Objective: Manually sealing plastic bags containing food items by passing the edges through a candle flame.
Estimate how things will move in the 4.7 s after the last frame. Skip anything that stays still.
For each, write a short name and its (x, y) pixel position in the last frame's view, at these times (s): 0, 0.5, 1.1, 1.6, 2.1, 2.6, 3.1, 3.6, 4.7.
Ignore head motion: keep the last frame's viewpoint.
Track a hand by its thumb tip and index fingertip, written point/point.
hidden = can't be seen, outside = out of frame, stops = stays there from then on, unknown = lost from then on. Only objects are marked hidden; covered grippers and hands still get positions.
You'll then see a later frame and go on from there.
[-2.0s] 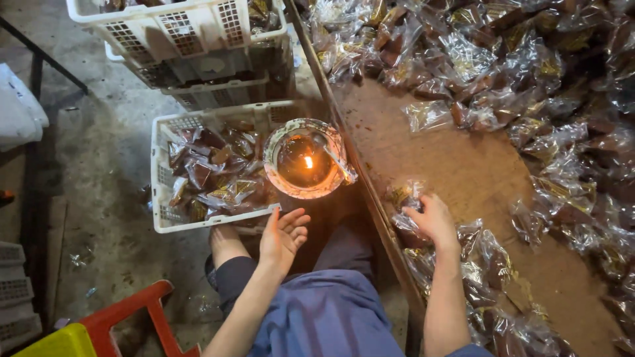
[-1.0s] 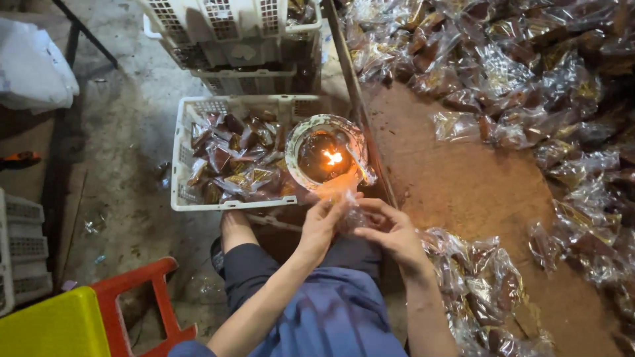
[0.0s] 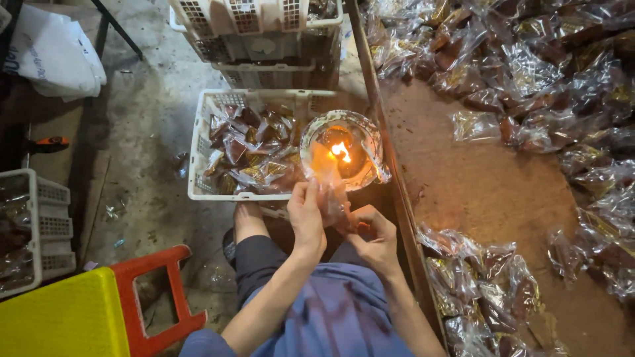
clear plastic bag of brown food: (331, 193) (336, 180) (352, 185) (351, 177) (349, 218) (345, 245) (339, 230) (332, 210) hidden
left hand: (313, 182)/(318, 190) (349, 197)/(342, 181) (340, 204)/(346, 204) (361, 200)/(350, 187) (302, 175)/(348, 195) (349, 244)/(352, 245) (343, 228)/(345, 223) (335, 206)/(328, 196) (302, 192)/(316, 193)
right hand: (337, 228)/(348, 226) (351, 209)/(357, 205) (366, 197)/(380, 195) (373, 193)/(365, 190) (374, 184)/(357, 200) (342, 211)/(333, 209) (343, 217)/(341, 213) (352, 194)/(353, 201) (357, 191)/(363, 178)

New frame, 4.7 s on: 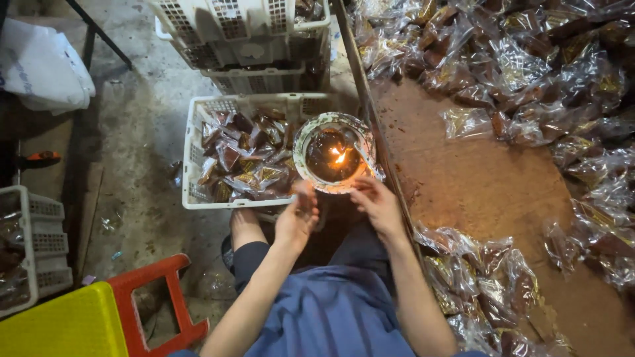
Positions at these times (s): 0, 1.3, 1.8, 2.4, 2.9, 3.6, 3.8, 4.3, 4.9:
clear plastic bag of brown food: hidden (340, 235) (345, 219) (341, 255) (338, 218) (328, 217) (325, 214) (335, 186) (270, 167)
left hand: (297, 195)/(311, 196) (343, 205)/(352, 226) (322, 204)/(334, 208) (349, 273)/(350, 261) (339, 225)/(345, 220) (335, 212)/(332, 198) (320, 205)/(325, 205) (321, 199)/(339, 205) (274, 189)/(302, 187)
right hand: (351, 192)/(357, 178) (341, 237)/(337, 216) (351, 204)/(347, 215) (335, 243)/(337, 241) (362, 186)/(358, 176) (342, 198)/(346, 211) (345, 207)/(338, 194) (334, 164)/(327, 171) (393, 191)/(392, 182)

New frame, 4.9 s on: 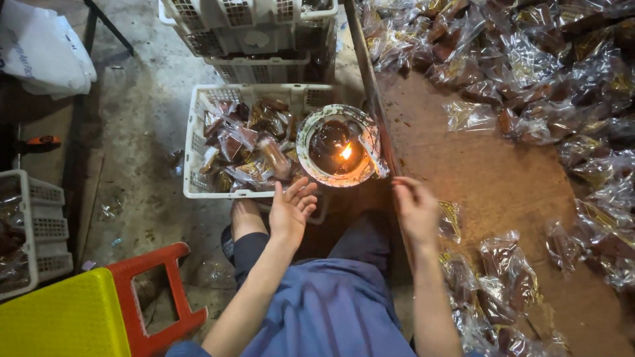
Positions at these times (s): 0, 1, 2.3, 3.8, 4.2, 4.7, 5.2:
clear plastic bag of brown food: (449, 220) (354, 218) (334, 214) hidden hidden hidden hidden
clear plastic bag of brown food: (500, 256) (500, 256) (500, 256) (507, 247) (465, 207) (346, 214) (348, 209)
left hand: (278, 181)/(306, 180) (359, 223)/(351, 215) (339, 213)/(337, 198) (288, 184)/(309, 185) (328, 200)/(344, 207) (339, 199)/(346, 203) (345, 220)/(326, 184)
right hand: (399, 186)/(397, 178) (375, 191)/(371, 206) (355, 199)/(354, 206) (493, 244)/(521, 233) (452, 218)/(468, 219) (351, 239)/(368, 181) (396, 183)/(393, 183)

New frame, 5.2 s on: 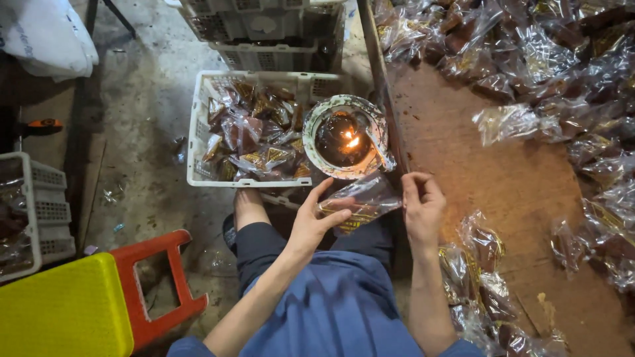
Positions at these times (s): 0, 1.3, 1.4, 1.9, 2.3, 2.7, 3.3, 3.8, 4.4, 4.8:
clear plastic bag of brown food: (359, 203) (343, 202) (340, 205) (342, 210) (336, 201) (331, 196) (340, 192) hidden hidden hidden
clear plastic bag of brown food: (481, 241) (481, 241) (481, 241) (481, 241) (481, 241) (481, 241) (481, 241) (472, 228) (507, 228) (369, 199)
left hand: (353, 214)/(334, 176) (342, 202)/(340, 195) (325, 186)/(340, 205) (346, 220)/(347, 213) (342, 205)/(338, 192) (328, 183)/(334, 192) (330, 179)/(340, 191) (295, 178)/(313, 181) (351, 202)/(363, 208) (354, 196)/(351, 194)
right hand: (406, 178)/(403, 177) (347, 200)/(350, 196) (350, 191)/(351, 192) (373, 196)/(378, 189) (352, 193)/(354, 201) (335, 168)/(328, 177) (335, 187)/(341, 160) (449, 233)/(479, 208) (493, 220)/(503, 214) (401, 174)/(403, 176)

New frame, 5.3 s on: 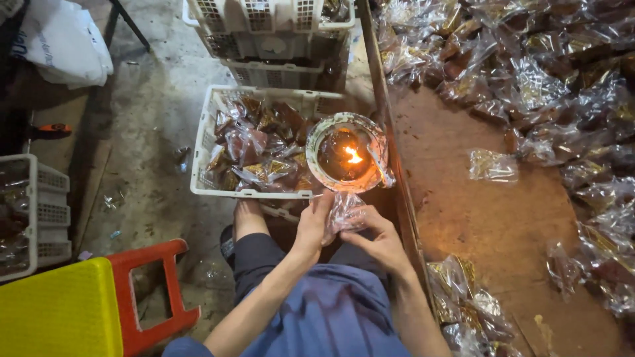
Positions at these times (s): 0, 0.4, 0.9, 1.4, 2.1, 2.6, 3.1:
clear plastic bag of brown food: (344, 213) (360, 219) (355, 237) (354, 259) (350, 227) (334, 206) (349, 186)
left hand: (329, 189)/(334, 202) (353, 236)/(350, 216) (344, 237)/(343, 231) (355, 262)/(360, 274) (347, 239)/(347, 234) (328, 199)/(327, 194) (333, 198)/(348, 208)
right hand: (339, 238)/(343, 226) (390, 194)/(384, 213) (347, 240)/(355, 234) (357, 231)/(345, 234) (370, 237)/(363, 228) (356, 204)/(363, 196) (349, 168)/(345, 171)

